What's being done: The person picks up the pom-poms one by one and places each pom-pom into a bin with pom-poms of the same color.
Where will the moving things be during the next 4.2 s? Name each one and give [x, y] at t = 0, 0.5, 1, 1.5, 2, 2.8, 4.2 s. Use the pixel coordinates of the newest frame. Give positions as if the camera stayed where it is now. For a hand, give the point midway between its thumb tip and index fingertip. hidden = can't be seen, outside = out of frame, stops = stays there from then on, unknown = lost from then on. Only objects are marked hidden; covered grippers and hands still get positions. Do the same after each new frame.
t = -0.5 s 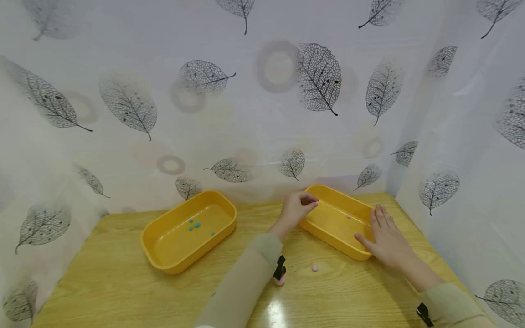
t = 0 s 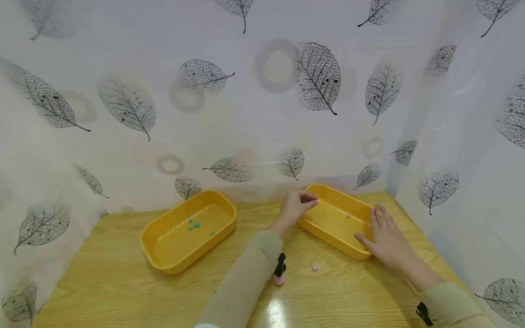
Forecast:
left hand: [318, 202] [317, 202] [311, 201] [304, 207] [298, 225] [287, 243] [280, 272]

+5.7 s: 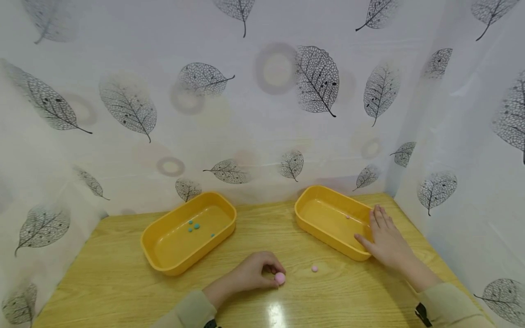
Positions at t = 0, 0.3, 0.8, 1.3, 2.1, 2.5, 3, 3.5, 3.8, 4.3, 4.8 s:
large pink pom-pom: [280, 278] [281, 275] [283, 269] [291, 259] [303, 245] [311, 238] [314, 221] [320, 209] stops
left hand: [283, 281] [285, 278] [287, 271] [294, 261] [305, 247] [313, 241] [316, 223] [323, 210] [321, 208] stops

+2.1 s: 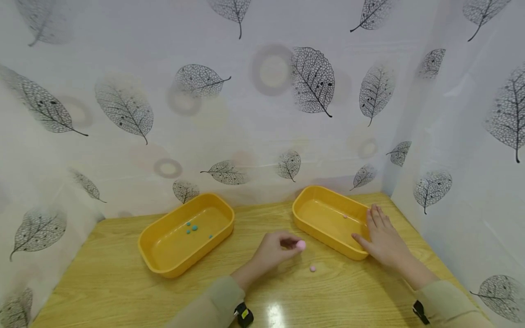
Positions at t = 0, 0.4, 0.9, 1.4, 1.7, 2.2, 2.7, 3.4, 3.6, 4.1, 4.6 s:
large pink pom-pom: [301, 245] [308, 238] [311, 221] [318, 209] [316, 207] [316, 204] [316, 206] [332, 236] stops
left hand: [303, 247] [311, 241] [314, 223] [320, 210] [318, 207] [317, 205] [316, 205] [315, 204] [315, 205] [312, 209] [310, 222]

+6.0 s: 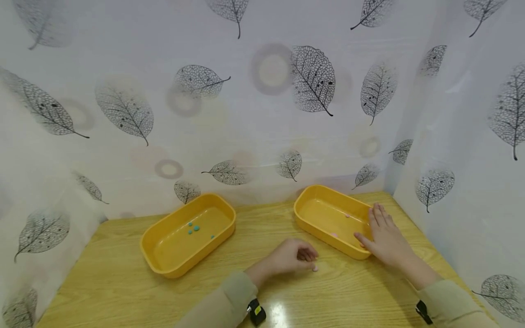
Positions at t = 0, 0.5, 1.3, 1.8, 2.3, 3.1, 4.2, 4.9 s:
small pink pom-pom: [314, 268] [314, 268] [315, 269] [315, 268] [316, 265] [319, 250] [320, 217] [319, 209]
left hand: [318, 264] [317, 270] [317, 272] [318, 271] [319, 269] [321, 252] [322, 218] [321, 210]

